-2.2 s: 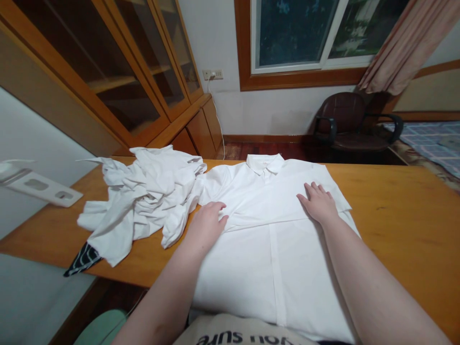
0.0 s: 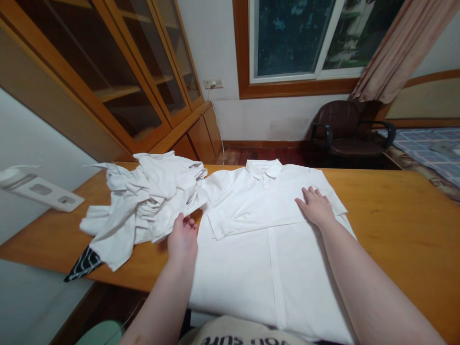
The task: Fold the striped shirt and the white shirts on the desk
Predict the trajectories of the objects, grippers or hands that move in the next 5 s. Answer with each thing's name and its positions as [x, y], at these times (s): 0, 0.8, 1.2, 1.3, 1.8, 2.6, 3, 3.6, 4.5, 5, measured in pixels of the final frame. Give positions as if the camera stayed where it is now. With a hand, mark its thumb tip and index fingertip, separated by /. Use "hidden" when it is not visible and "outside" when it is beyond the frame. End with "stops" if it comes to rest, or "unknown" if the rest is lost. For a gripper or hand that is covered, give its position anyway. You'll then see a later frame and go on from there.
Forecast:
left hand: [182, 214]/[184, 215] [213, 185]/[208, 176] [219, 190]/[218, 187] [224, 194]/[224, 185] [221, 212]/[223, 184] [205, 197]/[209, 195] [202, 201]/[207, 199] [205, 202]/[205, 191] [202, 203]/[202, 196] [233, 204]/[230, 192]
right hand: [297, 198]/[303, 189] [298, 198]/[303, 189] [286, 202]/[279, 195] [284, 203]/[276, 191] [282, 207]/[283, 206] [309, 217]/[313, 221] [302, 216]/[309, 221] [299, 216]/[305, 221] [298, 216]/[303, 222] [295, 213]/[303, 221]

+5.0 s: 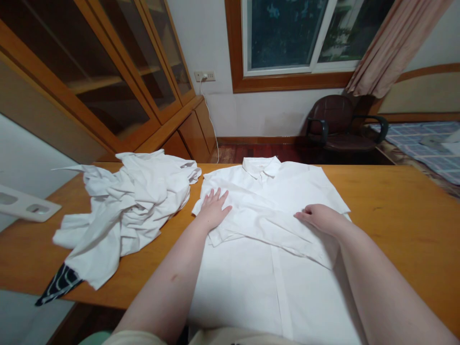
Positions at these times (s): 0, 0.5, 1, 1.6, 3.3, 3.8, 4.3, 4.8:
left hand: [230, 206]/[227, 192] [218, 184]/[217, 182] [207, 174]/[211, 175] unknown
right hand: [297, 214]/[304, 221] [299, 215]/[307, 222] [301, 215]/[310, 224] [307, 211]/[318, 221] [326, 208]/[333, 218] [349, 197]/[355, 214] [340, 225]/[342, 222] [299, 205]/[302, 192]

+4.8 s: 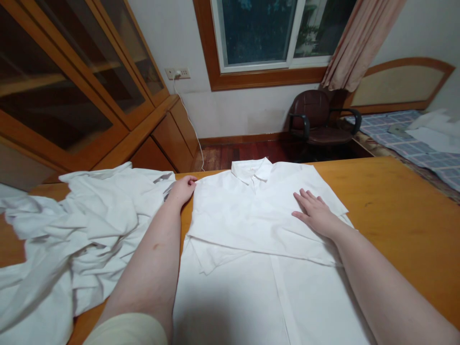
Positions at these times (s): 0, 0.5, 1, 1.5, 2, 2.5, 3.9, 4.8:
left hand: [194, 184]/[197, 180] [224, 192]/[222, 180] [226, 218]/[221, 201] [190, 209]/[185, 202] [191, 221]/[189, 226] [184, 215]/[185, 215] [215, 213]/[207, 199] [210, 216]/[208, 206]

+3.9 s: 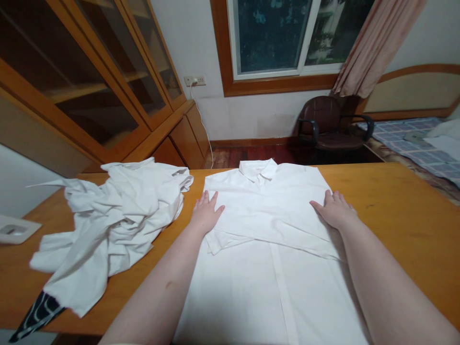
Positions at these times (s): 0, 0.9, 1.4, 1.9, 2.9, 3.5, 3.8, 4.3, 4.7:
left hand: [223, 206]/[216, 193] [218, 207]/[217, 199] [219, 208]/[217, 197] [209, 200]/[209, 194] [216, 205]/[217, 196] [217, 207]/[216, 195] [219, 199]/[217, 190] [223, 181]/[223, 182] [223, 185]/[226, 179]
right hand: [311, 198]/[329, 190] [319, 197]/[320, 203] [336, 195]/[338, 209] [333, 215]/[344, 222] [334, 216]/[337, 217] [336, 212]/[341, 216] [338, 213]/[342, 216] [344, 213]/[345, 215] unknown

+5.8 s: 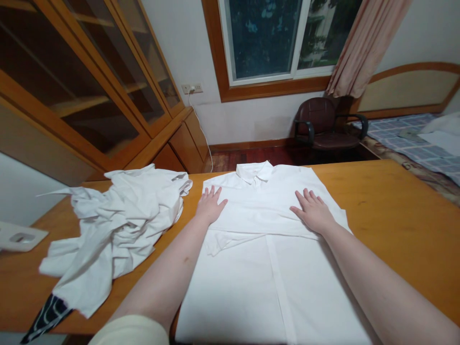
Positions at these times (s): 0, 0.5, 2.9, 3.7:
right hand: [292, 207]/[297, 193] [295, 185]/[302, 179] unknown

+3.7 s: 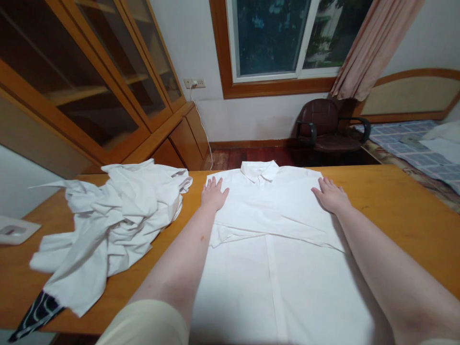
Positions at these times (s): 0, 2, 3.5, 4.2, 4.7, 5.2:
right hand: [313, 186]/[319, 178] [348, 180]/[351, 184] [321, 200]/[314, 191] [332, 199]/[325, 193] [326, 190]/[325, 193] [328, 197]/[330, 199]

